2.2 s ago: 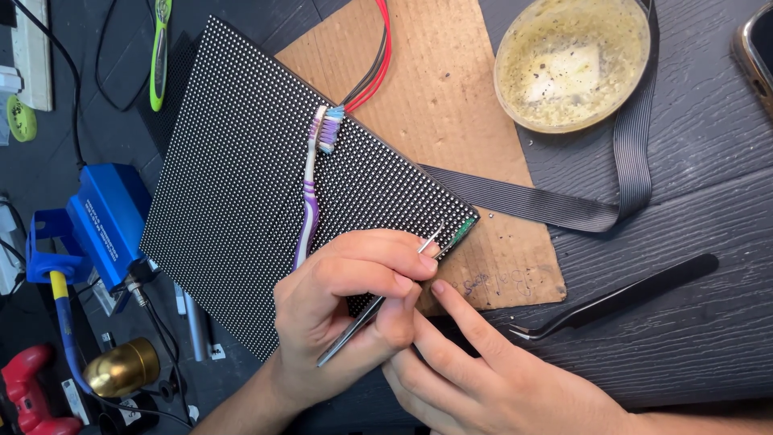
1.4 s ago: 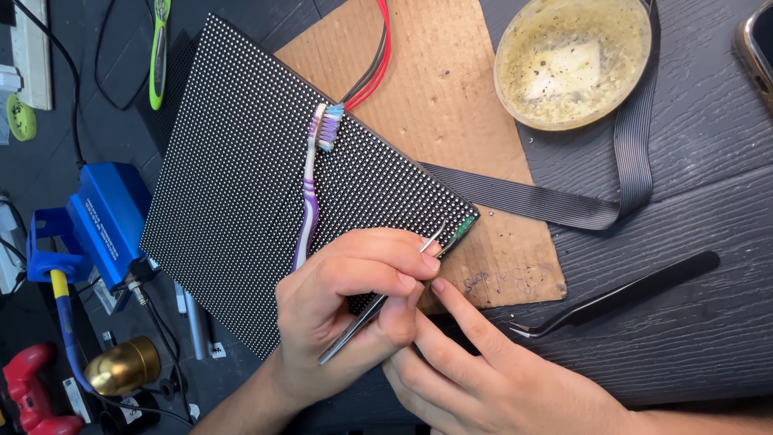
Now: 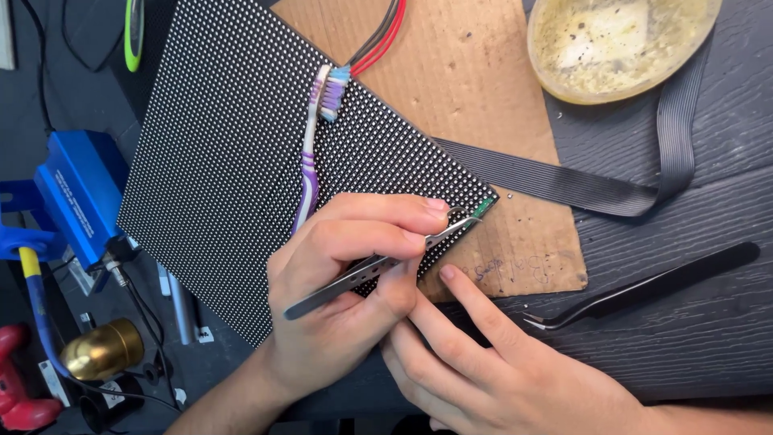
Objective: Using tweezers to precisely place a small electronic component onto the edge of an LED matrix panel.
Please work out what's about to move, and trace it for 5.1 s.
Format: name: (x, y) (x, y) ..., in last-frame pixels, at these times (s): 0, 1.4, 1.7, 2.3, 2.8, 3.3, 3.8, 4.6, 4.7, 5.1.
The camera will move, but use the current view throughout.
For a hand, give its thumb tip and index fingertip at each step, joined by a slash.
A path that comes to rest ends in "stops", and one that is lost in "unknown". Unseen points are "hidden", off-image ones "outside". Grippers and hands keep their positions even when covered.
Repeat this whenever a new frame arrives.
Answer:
silver curved tweezers: (382, 263) (372, 258) (374, 260) (375, 262) (379, 270) (388, 273) (385, 292) (404, 303) stops
left hand: (412, 249)/(414, 247) (406, 249)/(411, 246) (407, 250)/(414, 247) (407, 255)/(417, 250) (413, 267)/(421, 259) (416, 269)/(427, 260) (422, 269)/(435, 269) (443, 286)/(450, 283) stops
right hand: (421, 383)/(386, 328) (419, 387)/(381, 330) (417, 388)/(381, 331) (419, 386)/(384, 332) (420, 385)/(390, 329) (425, 386)/(390, 330) (431, 392)/(401, 338) (436, 389)/(407, 337) stops

